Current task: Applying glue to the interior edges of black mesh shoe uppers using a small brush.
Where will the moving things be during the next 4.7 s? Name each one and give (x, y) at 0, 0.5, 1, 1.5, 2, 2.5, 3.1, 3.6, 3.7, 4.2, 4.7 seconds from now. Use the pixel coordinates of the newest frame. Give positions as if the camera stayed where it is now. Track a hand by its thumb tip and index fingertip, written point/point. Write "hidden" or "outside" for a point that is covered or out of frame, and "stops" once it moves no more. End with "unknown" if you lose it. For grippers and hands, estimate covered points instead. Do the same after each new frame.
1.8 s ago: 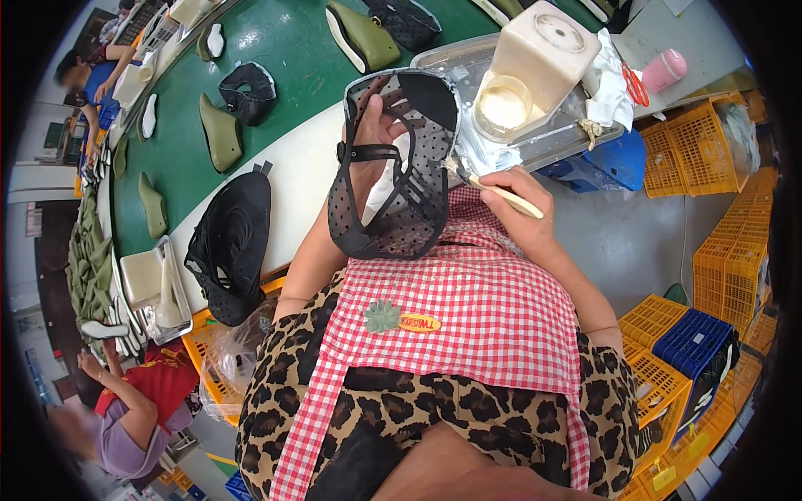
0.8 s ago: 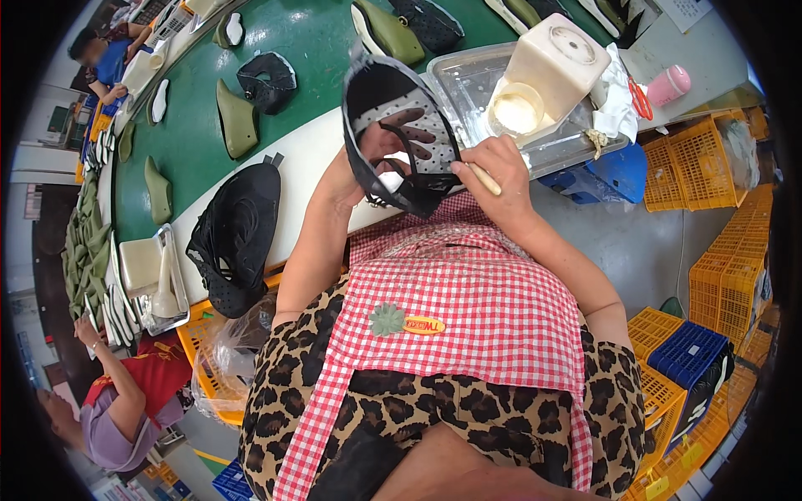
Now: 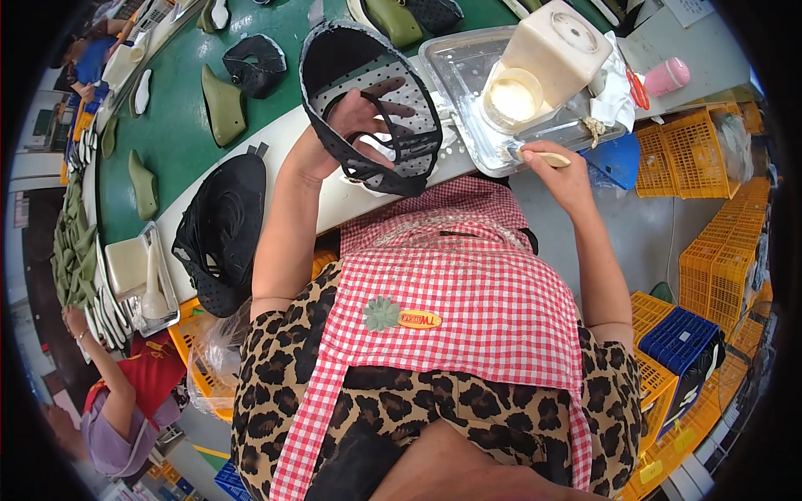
small wooden-handled glue brush: (536, 155) (521, 126) (493, 116) (499, 125) (478, 160) (479, 155) (482, 161) (482, 164) (478, 175) (491, 162) (472, 205)
black dotted mesh shoe upper: (371, 109) (384, 106) (382, 105) (375, 110) (347, 112) (345, 114) (348, 107) (358, 126) (360, 130) (373, 176) (384, 173)
left hand: (358, 85)/(397, 86) (374, 83)/(409, 82) (372, 85)/(404, 80) (357, 85)/(402, 83) (319, 86)/(384, 91) (301, 87)/(388, 92) (307, 87)/(394, 85) (322, 117)/(420, 118) (321, 125)/(419, 109) (366, 171)/(418, 123) (372, 172)/(414, 110)
right hand: (525, 157)/(524, 155) (509, 128)/(508, 116) (477, 119)/(478, 101) (479, 126)/(480, 108) (464, 161)/(465, 145) (467, 156)/(469, 141) (468, 162)/(469, 149) (466, 166)/(466, 155) (462, 176)/(462, 166) (476, 165)/(473, 157) (459, 211)/(451, 201)

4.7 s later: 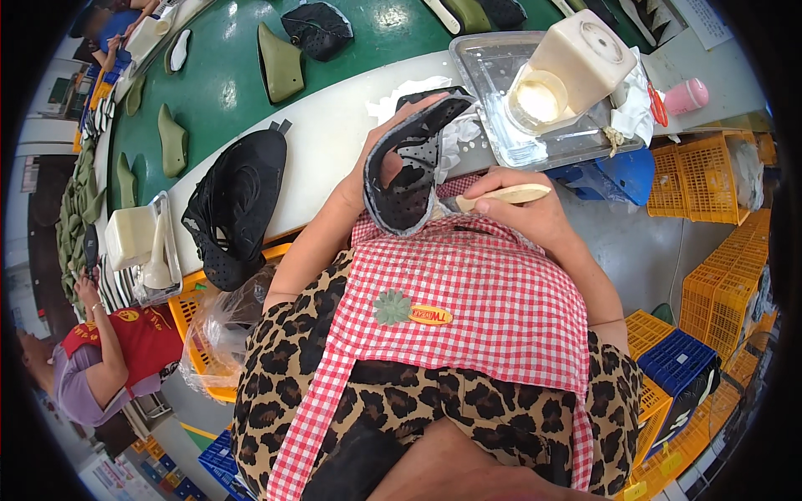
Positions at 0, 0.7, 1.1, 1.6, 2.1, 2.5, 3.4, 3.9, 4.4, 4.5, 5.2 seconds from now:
small wooden-handled glue brush: (491, 199) (512, 163) (496, 192) (499, 159) (513, 166) (566, 84) (540, 29) (513, 92) (513, 107) (506, 114) (552, 73)
black dotted mesh shoe upper: (409, 158) (392, 174) (383, 162) (373, 161) (374, 142) (418, 142) (431, 83) (239, 69) (227, 76) stops
black dotted mesh shoe upper: (234, 205) (234, 205) (234, 205) (234, 205) (234, 205) (234, 205) (234, 205) (234, 205) (234, 205) (229, 196) (391, 133)
left hand: (399, 154)/(441, 100) (382, 159)/(440, 106) (362, 147)/(432, 106) (345, 151)/(446, 113) (350, 123)/(430, 98) (405, 136)/(421, 148) (351, 130)/(358, 124) (203, 74)/(206, 67) (221, 171)/(208, 168) (224, 188)/(212, 186) (317, 104)/(336, 80)
right hand: (478, 204)/(471, 194) (494, 163)/(490, 157) (486, 193)/(478, 184) (485, 154)/(486, 145) (510, 161)/(498, 154) (513, 108)/(531, 53) (511, 42)/(517, 5) (494, 107)/(499, 81) (498, 119)/(492, 113) (491, 121)/(487, 118) (505, 97)/(526, 71)

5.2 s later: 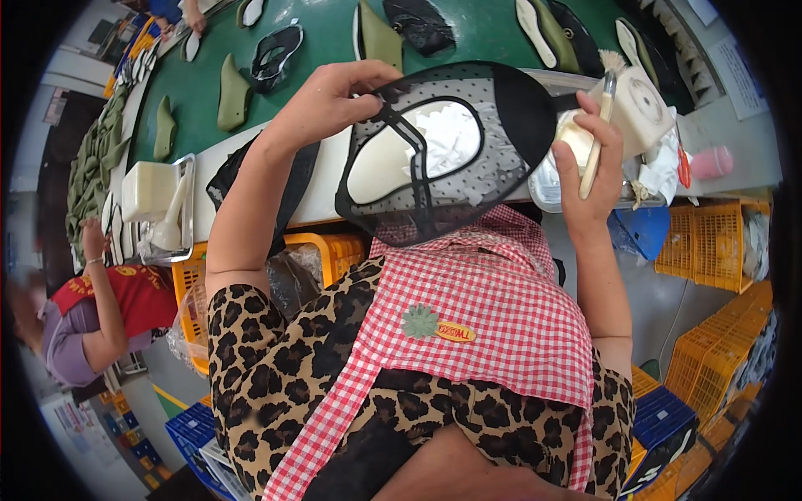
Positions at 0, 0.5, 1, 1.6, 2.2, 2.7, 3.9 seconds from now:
small wooden-handled glue brush: (599, 125) (590, 170) (602, 172) (592, 175) (570, 191) (590, 189) (585, 182)
black dotted mesh shoe upper: (445, 150) (464, 230) (446, 226) (457, 206) (452, 211) (465, 197) (477, 183)
left hand: (374, 104)/(396, 85) (471, 199)/(494, 160) (494, 181)/(506, 184) (506, 180)/(515, 189) (501, 167)/(506, 170) (503, 140)/(510, 133) (494, 120)/(508, 109)
right hand: (552, 138)/(576, 119) (556, 186)/(573, 166) (596, 166)/(596, 154) (578, 174)/(578, 167) (562, 191)/(561, 182) (579, 184)/(579, 177) (577, 178)/(577, 170)

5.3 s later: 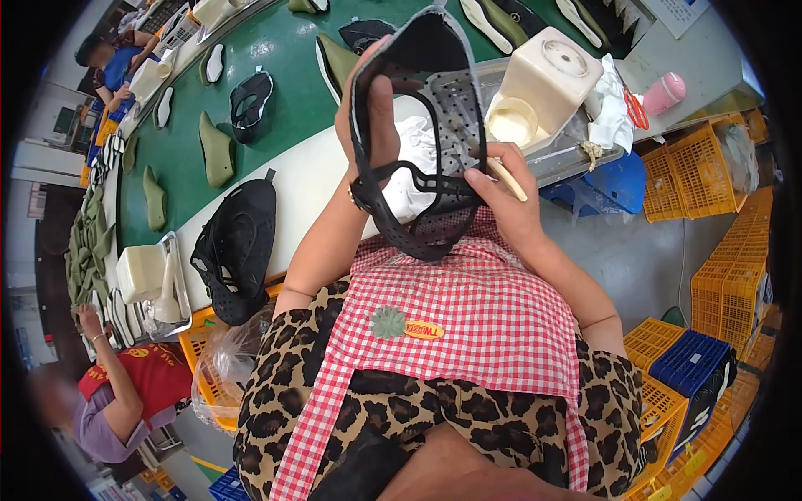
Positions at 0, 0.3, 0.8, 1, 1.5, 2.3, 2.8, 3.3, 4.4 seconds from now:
small wooden-handled glue brush: (504, 175) (509, 167) (518, 152) (534, 144) (505, 185) (508, 187) (498, 194) (483, 167) (480, 179)
black dotted mesh shoe upper: (417, 135) (430, 144) (411, 134) (422, 133) (399, 127) (393, 131) (378, 126) (372, 125) (377, 141)
left hand: (384, 81)/(382, 48) (422, 144)/(431, 114) (378, 111)/(438, 118) (395, 116)/(438, 121) (365, 108)/(424, 111) (358, 112)/(421, 117) (328, 108)/(399, 98) (363, 111)/(397, 105) (337, 143)/(415, 138)
right hand: (468, 171)/(473, 159) (487, 156)/(493, 144) (503, 150)/(505, 134) (515, 142)/(516, 130) (492, 182)/(493, 172) (495, 184)/(494, 174) (486, 190)/(486, 180) (474, 167)/(473, 156) (464, 181)/(463, 172)

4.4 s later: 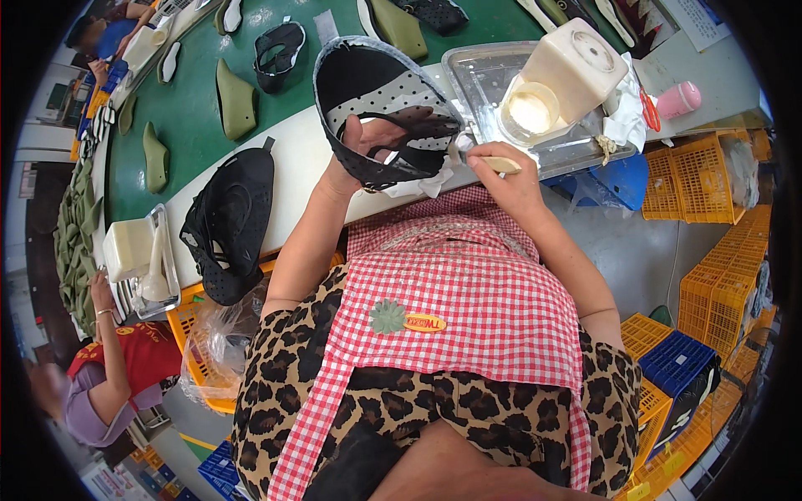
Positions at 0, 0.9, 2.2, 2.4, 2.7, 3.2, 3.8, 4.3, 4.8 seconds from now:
small wooden-handled glue brush: (490, 162) (484, 182) (482, 201) (485, 217) (492, 223) (498, 169) (478, 175) (564, 134) (516, 82)
black dotted mesh shoe upper: (386, 114) (411, 142) (429, 181) (430, 182) (431, 183) (401, 153) (411, 148) (407, 115) (439, 150)
left hand: (344, 113)/(425, 114) (426, 165)/(447, 140) (403, 186)/(447, 143) (421, 186)/(454, 143) (413, 190)/(453, 141) (430, 182)/(440, 142) (435, 179)/(449, 139) (373, 129)/(416, 129) (431, 154)/(440, 157)
right hand: (473, 162)/(472, 153) (471, 181)/(468, 175) (468, 204)/(463, 199) (472, 221)/(464, 219) (480, 228)/(468, 224) (483, 168)/(478, 165) (464, 175)/(465, 171) (545, 150)/(543, 126) (488, 102)/(478, 55)

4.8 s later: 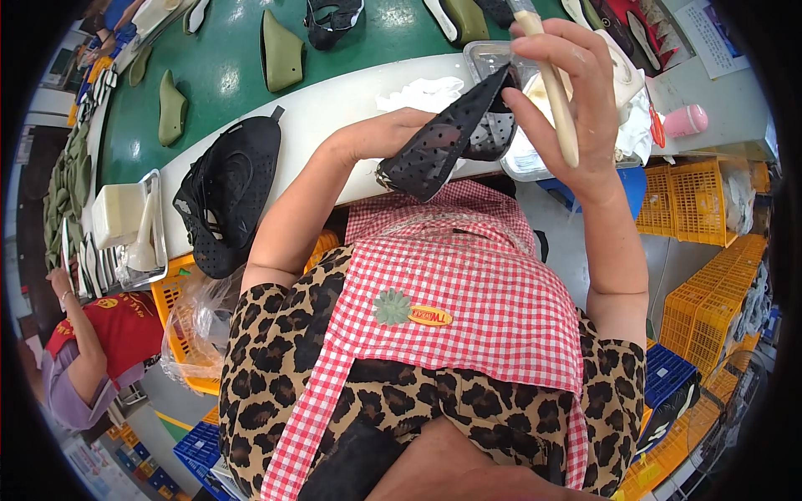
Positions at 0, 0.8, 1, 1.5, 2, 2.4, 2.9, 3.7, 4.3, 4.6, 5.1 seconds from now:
small wooden-handled glue brush: (549, 78) (560, 50) (590, 42) (522, 107) (511, 118) (495, 115) (554, 103) (546, 151) (551, 127) (560, 141) (541, 150)
black dotted mesh shoe upper: (451, 138) (469, 110) (395, 88) (213, 50) (224, 63) stops
black dotted mesh shoe upper: (228, 193) (228, 193) (228, 193) (228, 193) (230, 184) (257, 144) (401, 174) (415, 205) (421, 204) (428, 187) (436, 204)
left hand: (445, 140)/(452, 145) (398, 152)/(407, 146) (333, 99)/(341, 78) (177, 61)/(175, 52) (215, 171)/(195, 170) (211, 156)/(205, 154) (333, 108)/(316, 117) (445, 137)/(481, 135) (472, 160)/(487, 169) (471, 144)/(488, 158) (473, 143)/(483, 147)
right hand: (516, 93)/(518, 45) (535, 50)/(538, 16) (552, 50)/(568, 21) (509, 117)/(511, 97) (500, 125)/(492, 110) (476, 126)/(476, 106) (521, 127)/(534, 92) (512, 166)/(532, 143) (548, 127)/(550, 120) (547, 143)/(548, 132) (535, 156)/(535, 145)

